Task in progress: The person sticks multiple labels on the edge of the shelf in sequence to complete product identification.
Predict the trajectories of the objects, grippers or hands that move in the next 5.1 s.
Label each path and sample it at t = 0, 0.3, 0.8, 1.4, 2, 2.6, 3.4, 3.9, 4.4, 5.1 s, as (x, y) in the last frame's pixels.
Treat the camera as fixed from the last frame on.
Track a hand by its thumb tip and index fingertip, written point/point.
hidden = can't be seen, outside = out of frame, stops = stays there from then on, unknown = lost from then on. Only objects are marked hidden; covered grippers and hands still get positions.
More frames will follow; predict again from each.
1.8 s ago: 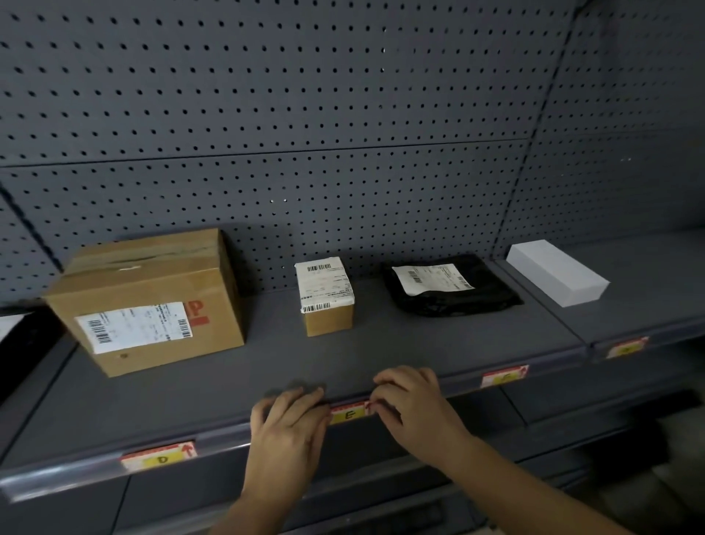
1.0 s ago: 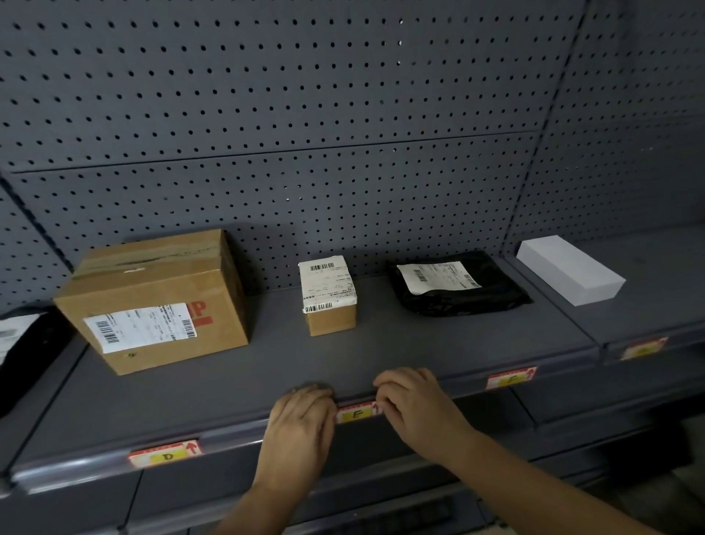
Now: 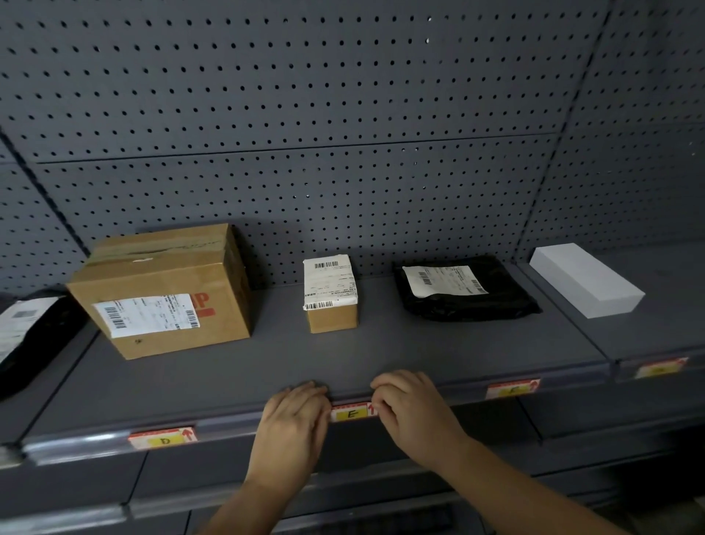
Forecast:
left hand: (326, 416)/(329, 411) (325, 415)/(329, 410) (232, 452)/(245, 429) (127, 457)/(135, 444) (132, 443)/(135, 440) (129, 442)/(140, 437) (125, 446)/(132, 444) outside outside outside
right hand: (377, 403)/(371, 402) (374, 405)/(369, 403) (274, 424)/(272, 419) (180, 438)/(176, 438) (172, 431)/(170, 443) (174, 429)/(174, 441) (163, 431)/(166, 432) outside outside outside

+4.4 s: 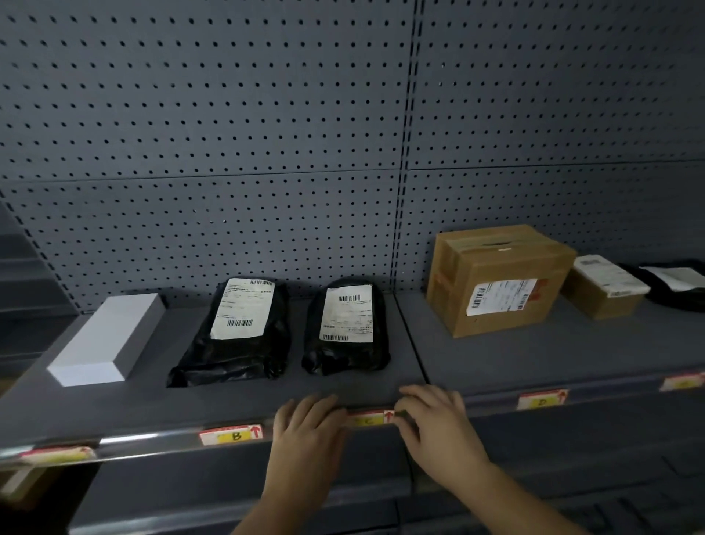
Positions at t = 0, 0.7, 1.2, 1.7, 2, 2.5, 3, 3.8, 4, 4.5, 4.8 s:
left hand: (343, 434)/(346, 423) (345, 423)/(343, 426) (343, 416)/(343, 422) (343, 418)/(345, 424) (344, 406)/(344, 421) (310, 429)/(311, 424) (192, 448)/(203, 437) (189, 438)/(191, 445) (196, 439)/(198, 445) stops
right hand: (399, 423)/(399, 421) (391, 411)/(390, 419) (392, 413)/(392, 419) (389, 406)/(387, 411) (392, 408)/(391, 416) (353, 412)/(353, 412) (244, 429)/(246, 422) (253, 429)/(252, 438) stops

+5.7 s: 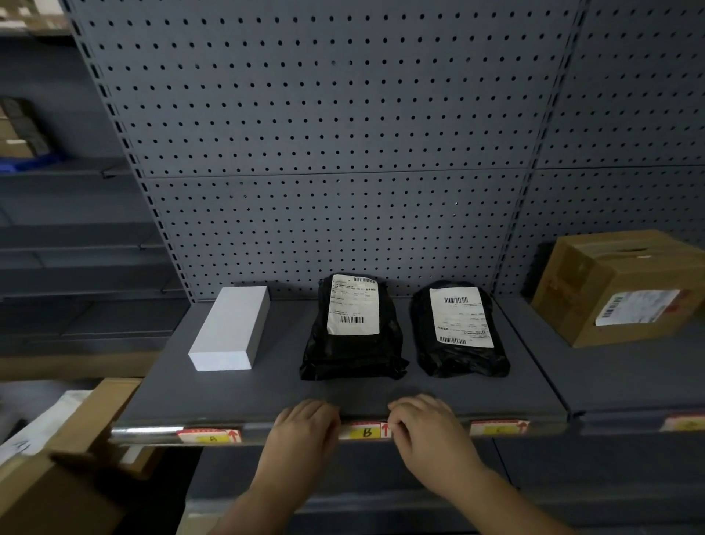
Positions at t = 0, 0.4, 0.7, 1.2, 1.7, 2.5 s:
left hand: (338, 433)/(338, 433) (328, 423)/(332, 424) (228, 450)/(227, 438) (181, 450)/(181, 445) (181, 420)/(192, 415) (189, 474)/(188, 447)
right hand: (395, 418)/(386, 420) (376, 427)/(378, 427) (264, 432)/(268, 431) (220, 439)/(221, 438) (224, 425)/(223, 433) (215, 428)/(221, 434)

